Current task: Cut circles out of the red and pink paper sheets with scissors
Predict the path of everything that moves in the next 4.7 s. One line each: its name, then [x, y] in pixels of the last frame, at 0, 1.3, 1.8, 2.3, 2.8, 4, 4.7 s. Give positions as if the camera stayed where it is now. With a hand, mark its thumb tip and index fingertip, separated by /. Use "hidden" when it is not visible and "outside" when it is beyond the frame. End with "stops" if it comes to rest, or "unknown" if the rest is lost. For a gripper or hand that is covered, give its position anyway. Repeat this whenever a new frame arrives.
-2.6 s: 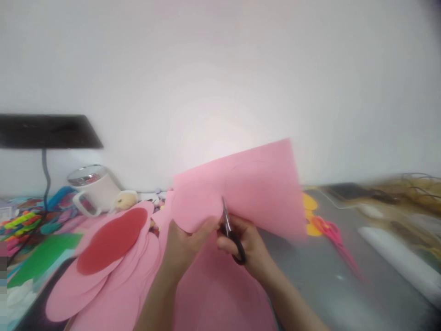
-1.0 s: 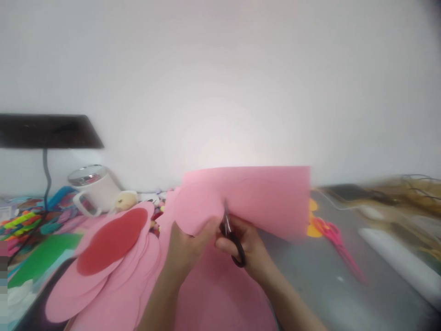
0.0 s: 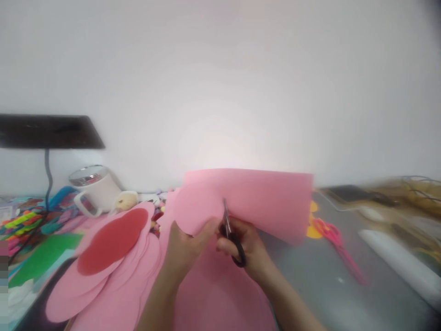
pink paper sheet: [243, 199] [243, 204] [243, 205] [242, 205] [241, 205] [241, 211] [240, 212]
right hand: [214, 243]/[221, 240] [207, 246]/[220, 238] [208, 246]/[219, 237] [208, 246]/[218, 237] [213, 245]/[217, 236] [210, 242]/[220, 234] [209, 243]/[215, 232]

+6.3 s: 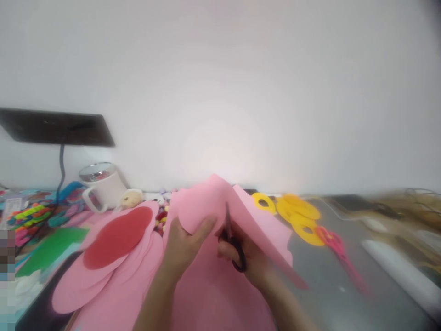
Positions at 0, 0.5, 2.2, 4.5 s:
right hand: [217, 234]/[219, 235] [218, 245]/[223, 241] [220, 235]/[227, 239] [219, 241]/[227, 247]

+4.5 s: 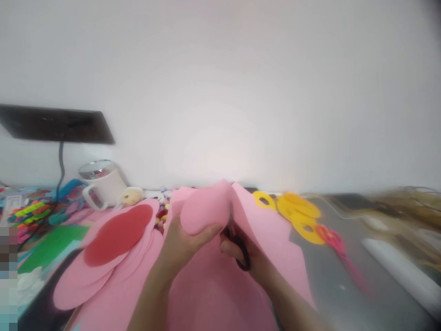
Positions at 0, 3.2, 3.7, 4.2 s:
pink paper sheet: [243, 221] [250, 228] stops
left hand: [217, 218]/[206, 204] [214, 222]/[210, 222] [214, 222]/[209, 225] [210, 220]/[203, 233]
right hand: [220, 239]/[227, 245] [216, 250]/[228, 246] [217, 245]/[228, 246] [214, 236]/[224, 240]

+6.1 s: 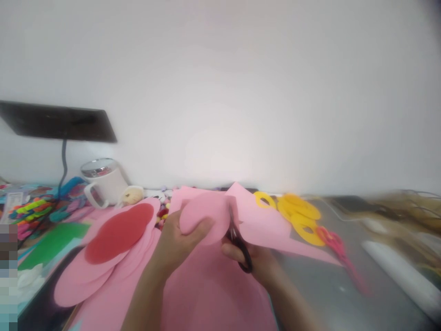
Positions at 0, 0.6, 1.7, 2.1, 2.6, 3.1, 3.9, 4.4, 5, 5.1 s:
left hand: [212, 217]/[210, 225] [210, 215]/[201, 233] [212, 215]/[207, 226] [212, 215]/[209, 224] [209, 212]/[198, 231] [214, 214]/[196, 234] [214, 214]/[200, 232] [211, 214]/[194, 235] [213, 218]/[191, 236] [212, 219]/[202, 229]

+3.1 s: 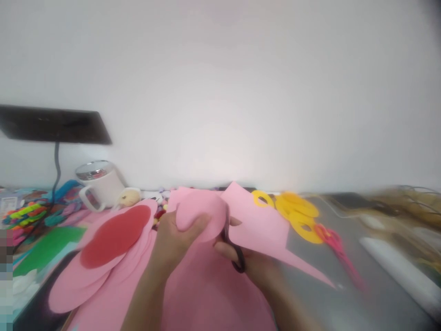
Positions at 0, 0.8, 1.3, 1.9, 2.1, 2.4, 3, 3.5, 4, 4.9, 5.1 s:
pink paper sheet: [251, 233] [251, 233] [250, 233] [250, 232] [251, 231] [250, 230] [251, 229] [252, 229] [254, 229] [263, 232] [263, 232]
left hand: [211, 215]/[192, 235] [210, 216]/[196, 234] [208, 215]/[191, 236] [209, 219]/[187, 238] [208, 220]/[199, 231] [205, 219]/[204, 220] [207, 220]/[203, 226] [206, 221]/[201, 226] [204, 219]/[186, 238] [205, 222]/[202, 228] [204, 221]/[201, 229]
right hand: [214, 246]/[228, 241] [217, 246]/[229, 243] [215, 248]/[226, 248] [212, 245]/[223, 248] [212, 246]/[225, 247] [209, 248]/[228, 245] [208, 252]/[226, 245] [208, 249]/[226, 244] [215, 249]/[224, 245] [208, 250]/[225, 242] [209, 248]/[228, 243]

